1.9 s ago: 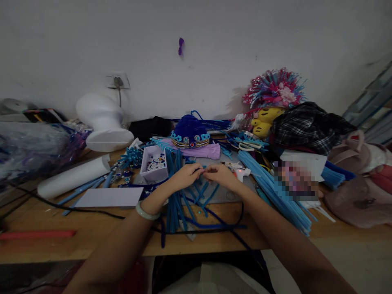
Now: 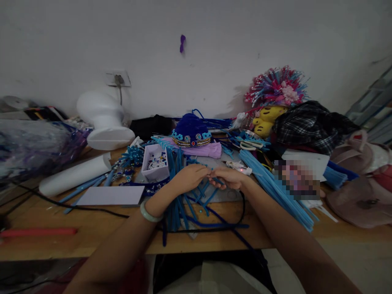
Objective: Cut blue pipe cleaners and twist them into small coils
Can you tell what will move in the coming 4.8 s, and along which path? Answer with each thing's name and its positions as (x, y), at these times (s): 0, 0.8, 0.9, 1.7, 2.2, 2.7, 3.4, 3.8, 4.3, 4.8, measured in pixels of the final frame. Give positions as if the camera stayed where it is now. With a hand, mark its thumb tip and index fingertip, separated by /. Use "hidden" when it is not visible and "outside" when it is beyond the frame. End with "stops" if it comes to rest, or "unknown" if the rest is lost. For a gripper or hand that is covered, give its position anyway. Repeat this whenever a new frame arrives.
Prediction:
short light blue pipe cleaner piece: (212, 174) (206, 169) (207, 170) (204, 174) (203, 168) (200, 175) (190, 161) hidden hidden hidden
short light blue pipe cleaner piece: hidden hidden hidden hidden hidden hidden (205, 186) (212, 169) (207, 163) (209, 162)
left hand: (204, 177)/(210, 178) (207, 172)/(203, 175) (207, 171)/(204, 175) (203, 175)/(199, 179) (203, 168)/(200, 169) (201, 179)/(197, 176) (194, 164)/(194, 155) (211, 178)/(208, 182) (208, 167)/(205, 173) (208, 169)/(209, 170)
right hand: (210, 176)/(211, 180) (206, 174)/(207, 178) (206, 172)/(208, 177) (204, 180)/(206, 186) (204, 171)/(204, 172) (202, 180)/(198, 182) (211, 179)/(206, 181) (213, 165)/(208, 166) (209, 167)/(202, 166) (216, 158)/(209, 161)

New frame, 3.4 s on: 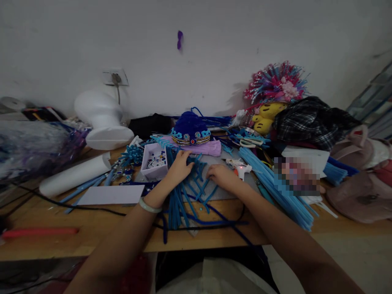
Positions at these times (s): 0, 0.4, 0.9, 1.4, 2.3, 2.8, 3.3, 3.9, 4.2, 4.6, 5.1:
short light blue pipe cleaner piece: (205, 184) (212, 167) (207, 161) (208, 160) (208, 162) (205, 162) stops
left hand: (193, 162)/(194, 153) (211, 176)/(208, 180) (208, 165)/(205, 171) (207, 167)/(209, 168) (208, 169)/(209, 167) (206, 163)/(206, 164) (204, 164)/(203, 163) (202, 161)/(202, 162) (199, 158)/(201, 159) (199, 159)/(199, 160) (202, 161)/(203, 155)
right hand: (211, 177)/(206, 179) (213, 163)/(207, 164) (209, 165)/(201, 164) (215, 156)/(208, 159) (208, 162)/(205, 162) (207, 164)/(207, 165) (202, 168)/(205, 170) (205, 168)/(206, 174) stops

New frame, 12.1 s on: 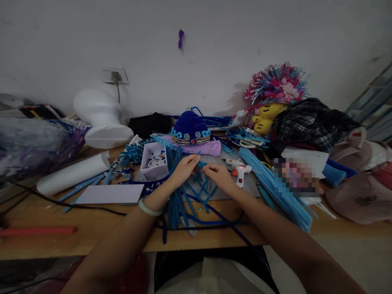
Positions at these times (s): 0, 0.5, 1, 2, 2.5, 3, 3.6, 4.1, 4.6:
short light blue pipe cleaner piece: (201, 165) (198, 169) (194, 159) hidden hidden hidden hidden hidden hidden
short light blue pipe cleaner piece: hidden hidden hidden hidden hidden hidden (207, 187) (204, 167) (205, 160)
left hand: (201, 157)/(197, 166) (201, 161)/(192, 170) (194, 154)/(195, 162) (182, 168)/(187, 168) (181, 173)/(182, 173) (176, 175)/(178, 172) (183, 169)/(181, 167) (186, 170)/(185, 171) (203, 162)/(206, 163)
right hand: (204, 170)/(203, 175) (200, 175)/(198, 179) (211, 160)/(208, 162) (212, 172)/(204, 173) (208, 174)/(209, 176) unknown

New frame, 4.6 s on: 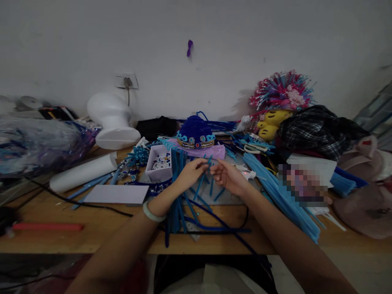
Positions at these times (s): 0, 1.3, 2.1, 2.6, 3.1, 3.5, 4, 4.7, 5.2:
left hand: (208, 166)/(210, 167) (211, 169)/(210, 167) (210, 166)/(207, 167) (207, 164)/(207, 164) (205, 163)/(204, 162) (208, 163)/(205, 169) (206, 163)/(207, 166) (210, 167)/(204, 174) (211, 169)/(206, 176)
right hand: (216, 161)/(211, 169) (212, 168)/(211, 167) (210, 171)/(210, 172) (209, 171)/(210, 171) (208, 172)/(208, 170) (207, 172)/(208, 172) (207, 172)/(208, 173) (206, 177)/(210, 172) (207, 176)/(210, 172)

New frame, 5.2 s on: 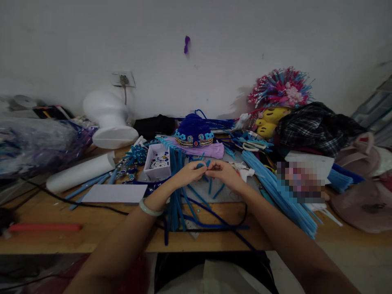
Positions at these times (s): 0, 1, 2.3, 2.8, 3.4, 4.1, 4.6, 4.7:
short light blue pipe cleaner piece: (204, 167) (204, 166) (206, 169) (204, 167) (200, 178) (196, 165) hidden hidden
short light blue pipe cleaner piece: (210, 186) (210, 186) (210, 186) (210, 186) (210, 186) (210, 186) (207, 171) (200, 182)
left hand: (210, 167)/(205, 174) (211, 167)/(207, 173) (209, 169)/(207, 176) (210, 168)/(205, 173) (205, 177)/(205, 173) (199, 159)/(196, 159) (208, 163)/(209, 170) (211, 169)/(210, 172)
right hand: (206, 174)/(209, 170) (208, 168)/(208, 174) (208, 173)/(208, 176) (208, 173)/(207, 175) (203, 186)/(200, 188) (214, 181)/(209, 183) (210, 173)/(206, 176) (204, 181)/(201, 185)

